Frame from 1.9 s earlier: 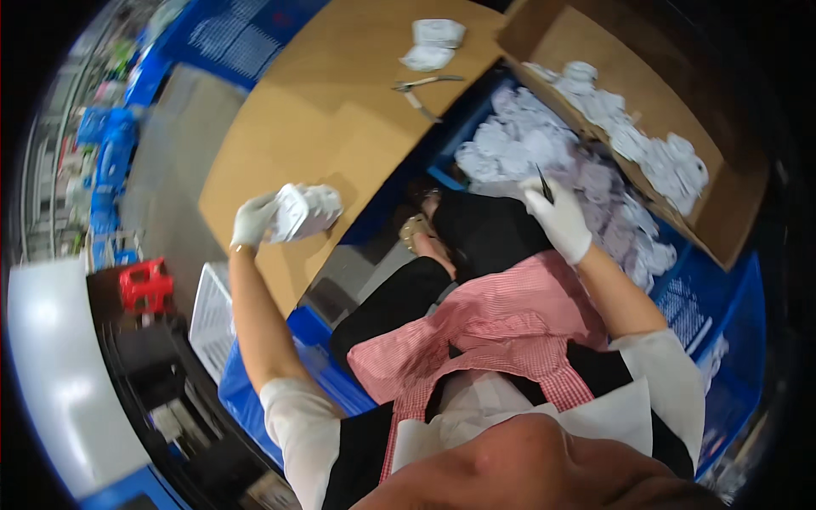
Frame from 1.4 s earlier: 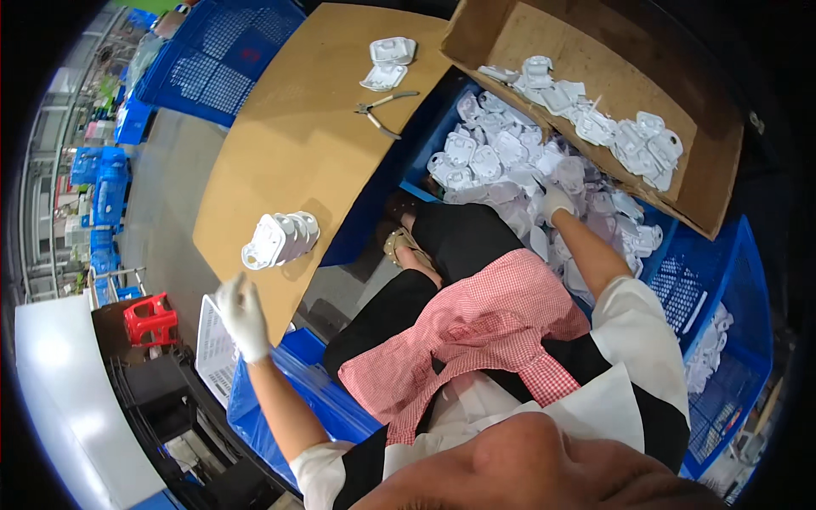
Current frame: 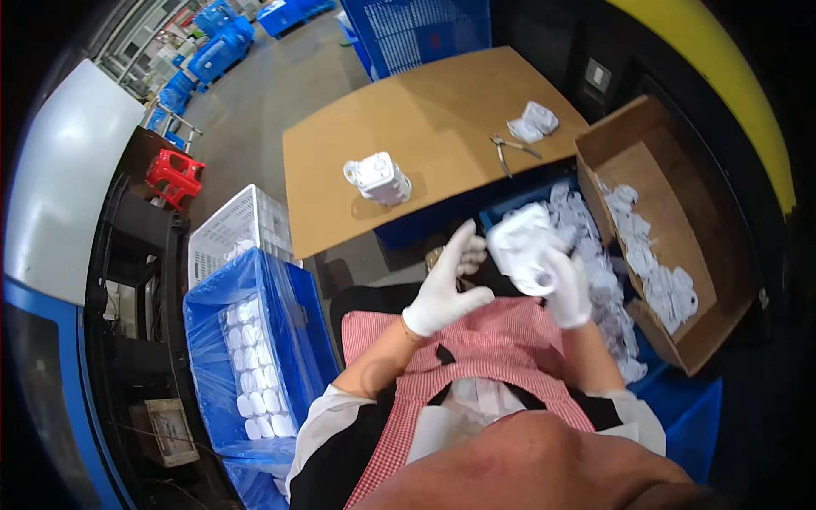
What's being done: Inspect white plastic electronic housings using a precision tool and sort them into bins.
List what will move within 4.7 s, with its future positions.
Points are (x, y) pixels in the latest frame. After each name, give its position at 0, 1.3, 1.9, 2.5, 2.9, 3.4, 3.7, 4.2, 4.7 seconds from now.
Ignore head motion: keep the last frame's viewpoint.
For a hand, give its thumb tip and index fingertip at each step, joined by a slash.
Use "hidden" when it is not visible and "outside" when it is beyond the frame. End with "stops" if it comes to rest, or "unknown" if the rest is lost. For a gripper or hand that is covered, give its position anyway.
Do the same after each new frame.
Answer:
black precision knife: hidden (423, 323) (421, 327) (426, 307) (449, 306) (463, 302) (505, 263) (474, 257) (423, 306)
white plastic housing: (528, 249) (399, 302) (395, 307) (393, 303) (404, 309) (398, 298) (399, 292) (417, 291) (377, 284)
left hand: (488, 294)/(465, 227) (337, 256)/(421, 247) (327, 260)/(413, 244) (326, 261)/(412, 243) (371, 297)/(410, 240) (337, 268)/(412, 239) (341, 253)/(420, 242) (371, 248)/(442, 256) (322, 285)/(381, 237)
right hand: (544, 258)/(535, 245) (458, 327)/(436, 310) (452, 333)/(435, 315) (456, 315)/(433, 300) (436, 334)/(432, 315) (446, 315)/(445, 310) (475, 270)/(485, 276) (448, 277)/(450, 250) (451, 317)/(433, 286)

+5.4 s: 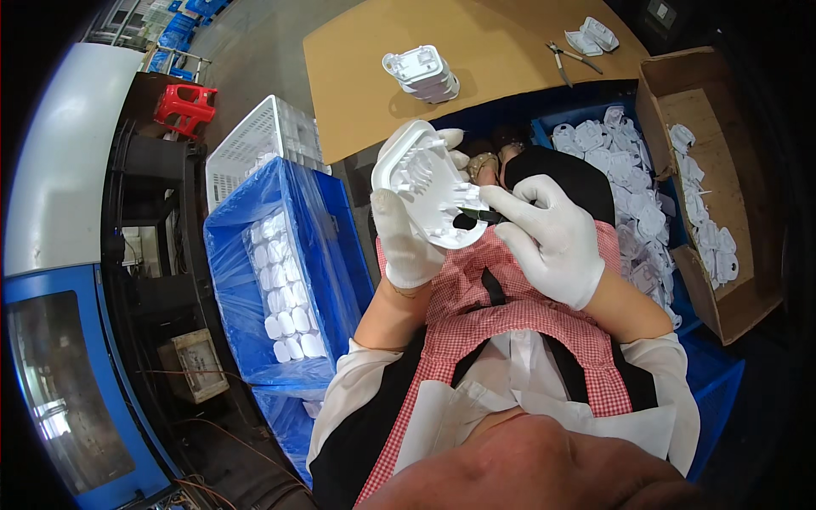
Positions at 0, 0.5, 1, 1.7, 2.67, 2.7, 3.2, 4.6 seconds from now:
black precision knife: (485, 215) (488, 203) (502, 196) (539, 170) (494, 110) (490, 111) (478, 40) hidden
white plastic housing: (430, 185) (424, 180) (447, 181) (446, 184) (468, 133) (473, 151) (438, 53) (410, 55)
left hand: (359, 194)/(427, 128) (356, 204)/(412, 124) (415, 184)/(434, 126) (379, 160)/(461, 137) (461, 129)/(461, 120) (465, 128)/(465, 122) (431, 79)/(395, 56) (334, 99)/(325, 95)
right hand: (512, 233)/(493, 194) (514, 219)/(495, 187) (484, 213)/(482, 192) (510, 183)/(515, 179) (483, 118)/(467, 123) (480, 118)/(466, 121) (458, 46)/(454, 63) (652, 212)/(652, 219)

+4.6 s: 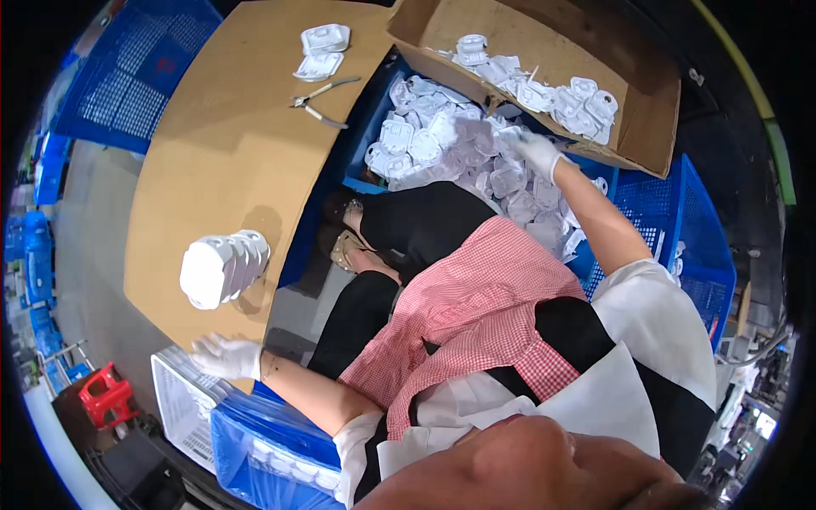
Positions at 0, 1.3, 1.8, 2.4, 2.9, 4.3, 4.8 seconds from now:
black precision knife: hidden (544, 140) (460, 320) (456, 296) (447, 393) (436, 416) (458, 395)
white plastic housing: hidden (485, 155) (402, 388) (386, 442) (391, 428) (397, 435) (393, 427)
left hand: (196, 346)/(186, 342) (347, 334)/(323, 312) (450, 410)/(362, 363) outside/(321, 381) (313, 479)/(347, 378) (318, 470)/(362, 383) (324, 466)/(347, 366)
right hand: (512, 142)/(516, 144) (524, 154)/(517, 164) (439, 334)/(424, 353) (444, 320)/(414, 331) (477, 381)/(425, 378) (470, 391)/(432, 404) (460, 402)/(435, 406)

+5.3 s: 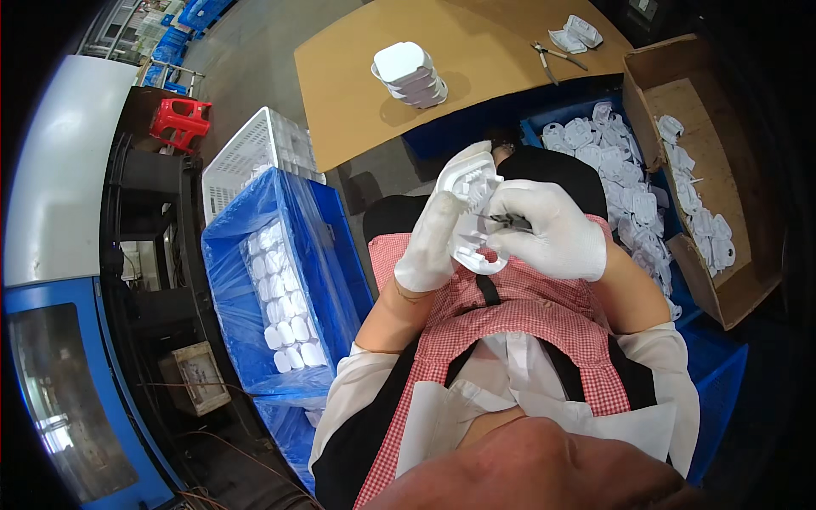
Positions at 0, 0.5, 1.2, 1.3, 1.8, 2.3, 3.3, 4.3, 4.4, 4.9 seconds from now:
black precision knife: (509, 221) (553, 180) (542, 167) (548, 161) (556, 146) (550, 149) (551, 161) stops
white plastic housing: (473, 210) (443, 186) (490, 209) (491, 196) (492, 155) (490, 162) (492, 178) stops
left hand: (441, 187)/(475, 149) (381, 151)/(468, 141) (445, 160)/(508, 166) (443, 157)/(507, 164) (496, 211)/(456, 134) (497, 212)/(459, 140) (501, 226)/(462, 150) stops
right hand: (496, 244)/(497, 228) (526, 192)/(535, 195) (514, 178)/(504, 171) (520, 169)/(508, 163) (529, 152)/(515, 140) (526, 154)/(512, 148) (527, 168)/(512, 160) (523, 171)/(510, 168) stops

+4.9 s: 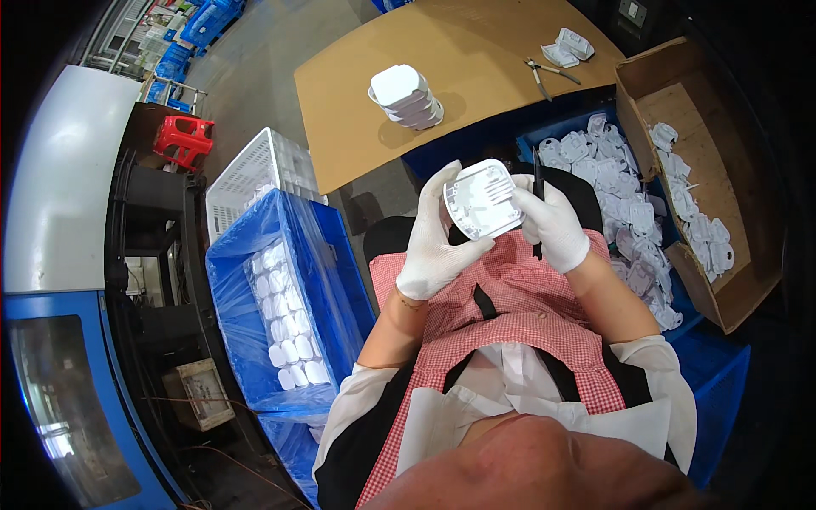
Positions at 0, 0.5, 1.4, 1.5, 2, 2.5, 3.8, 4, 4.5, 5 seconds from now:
black precision knife: (538, 177) (547, 172) (574, 178) (576, 176) (610, 179) hidden (537, 204) (506, 230) (472, 269) (475, 260)
white plastic housing: (483, 199) (482, 193) (387, 81) stops
white plastic housing: hidden hidden hidden hidden hidden hidden (432, 223) (436, 234) (453, 240) (454, 234)
left hand: (495, 246)/(456, 167) (488, 237)/(448, 163) (384, 106)/(363, 77) (382, 110)/(364, 79) (351, 116)/(324, 94) (383, 202)/(379, 193) (448, 254)/(443, 179) (375, 237)/(459, 189) (383, 219)/(459, 199) (387, 224)/(469, 210)
right hand: (514, 190)/(501, 187) (523, 178)/(504, 175) (557, 179)/(546, 176) (560, 178)/(549, 175) (593, 184)/(585, 180) (595, 208)/(597, 212) (523, 225)/(505, 225) (527, 252)/(511, 205) (504, 274)/(495, 253) (504, 271)/(502, 249)

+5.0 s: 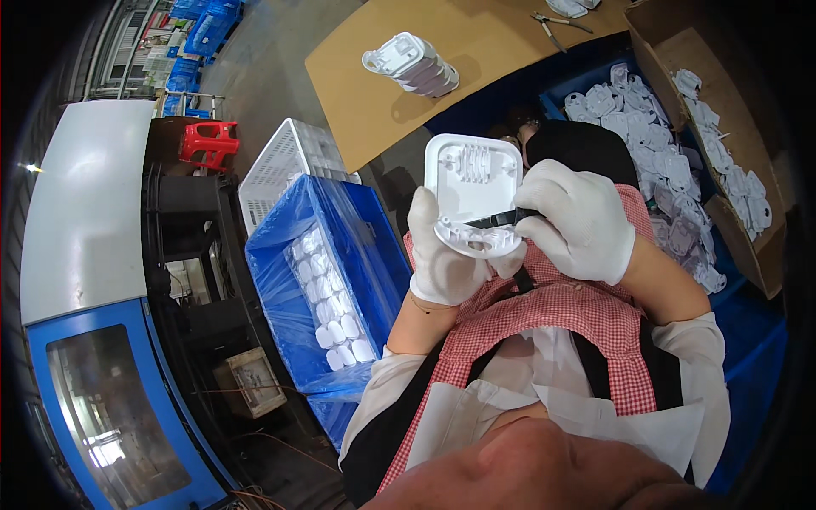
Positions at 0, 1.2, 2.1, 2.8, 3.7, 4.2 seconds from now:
black precision knife: (500, 219) (553, 174) (518, 100) (469, 20) (439, 23) (487, 22)
white plastic housing: (474, 194) (470, 179) (467, 134) (435, 59) (409, 51) (410, 53)
left hand: (404, 191)/(487, 167) (408, 172)/(501, 159) (458, 148)/(443, 121) (418, 76)/(359, 57) (431, 73)/(376, 46) (425, 87)/(371, 55)
right hand: (532, 229)/(526, 205) (527, 188)/(536, 185) (494, 120)/(487, 116) (448, 28)/(437, 39) (417, 29)/(431, 33) (469, 23)/(486, 25)

